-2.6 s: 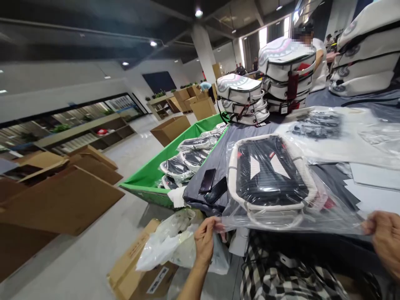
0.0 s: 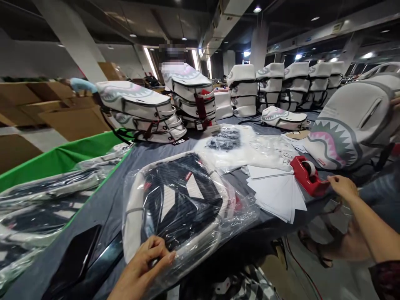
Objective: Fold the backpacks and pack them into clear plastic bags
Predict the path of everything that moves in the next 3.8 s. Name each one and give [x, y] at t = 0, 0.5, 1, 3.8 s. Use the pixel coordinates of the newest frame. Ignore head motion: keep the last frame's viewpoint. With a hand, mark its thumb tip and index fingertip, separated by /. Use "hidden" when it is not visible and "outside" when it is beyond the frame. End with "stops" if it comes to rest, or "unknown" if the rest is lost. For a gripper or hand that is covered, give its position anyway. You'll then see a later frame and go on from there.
backpack in clear plastic bag: [178, 208] [179, 206] [183, 202] [176, 205]
left hand: [174, 251]/[162, 272] [175, 251]/[164, 270] [174, 248]/[168, 264] [150, 261]/[142, 270]

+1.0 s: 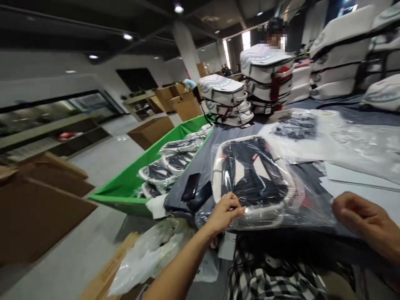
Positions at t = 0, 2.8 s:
left hand: [245, 208]/[240, 216] [229, 208]/[224, 210]

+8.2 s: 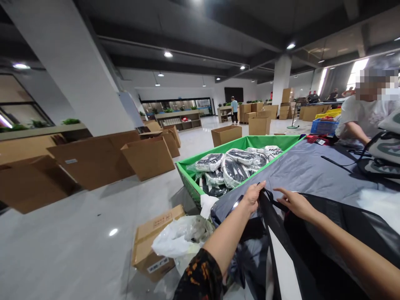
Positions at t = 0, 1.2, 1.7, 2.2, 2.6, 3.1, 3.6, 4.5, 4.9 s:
white backpack with black straps: [300, 250] [347, 286] [350, 278] outside outside [341, 278] [331, 262] [335, 290] [344, 296]
left hand: [267, 179]/[265, 190] [331, 208]/[325, 201] outside outside [380, 260]/[399, 264] outside [311, 210]/[309, 197] [335, 240]/[318, 220] [329, 242]/[321, 226]
right hand: [276, 200]/[273, 199] outside outside outside outside [340, 218]/[337, 204] [340, 221]/[340, 208] [334, 229]/[337, 226] [320, 245]/[313, 237]

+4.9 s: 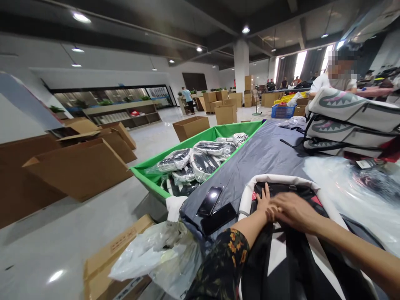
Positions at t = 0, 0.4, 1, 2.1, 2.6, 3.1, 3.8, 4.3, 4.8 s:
white backpack with black straps: [297, 242] [302, 259] [285, 237] [295, 260] [288, 245] [283, 228] [287, 235] [304, 278] [304, 278]
clear plastic bag: hidden hidden hidden hidden [398, 206] [398, 206] [384, 187] [320, 206] [300, 215]
left hand: [286, 205]/[281, 194] [277, 195]/[278, 186] [302, 285]/[294, 277] [306, 263]/[296, 223] [296, 218]/[299, 203] [297, 219]/[300, 203] [300, 217]/[300, 202] [295, 227]/[293, 232] [254, 230]/[252, 250]
right hand: [279, 210]/[275, 206] [294, 257]/[281, 239] [293, 226]/[282, 213] [298, 216]/[298, 202] [358, 206]/[354, 206] [356, 202]/[362, 205] [366, 171]/[367, 175] [287, 208]/[295, 217] [254, 208]/[266, 213]

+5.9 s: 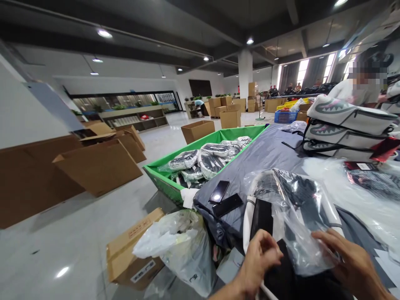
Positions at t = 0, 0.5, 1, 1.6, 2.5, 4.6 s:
white backpack with black straps: [291, 238] [291, 238] [291, 238] [291, 238] [291, 238] [286, 216]
clear plastic bag: [294, 212] [301, 202] [294, 213] [283, 209] [284, 215] [281, 166]
left hand: [275, 250]/[277, 249] [271, 183]/[254, 175] [262, 228]/[233, 213] [252, 227]/[227, 213] [221, 234]/[222, 235] [247, 185]/[248, 186]
right hand: [321, 251]/[308, 241] [362, 260]/[342, 240] [294, 263]/[286, 245] [273, 229]/[278, 235] [356, 249]/[346, 242] [322, 197]/[319, 199]

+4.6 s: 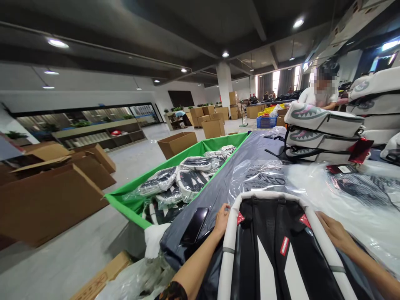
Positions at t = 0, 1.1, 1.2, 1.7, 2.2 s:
white backpack with black straps: [278, 254] hidden hidden hidden [278, 235]
clear plastic bag: [266, 183] hidden hidden hidden [287, 261]

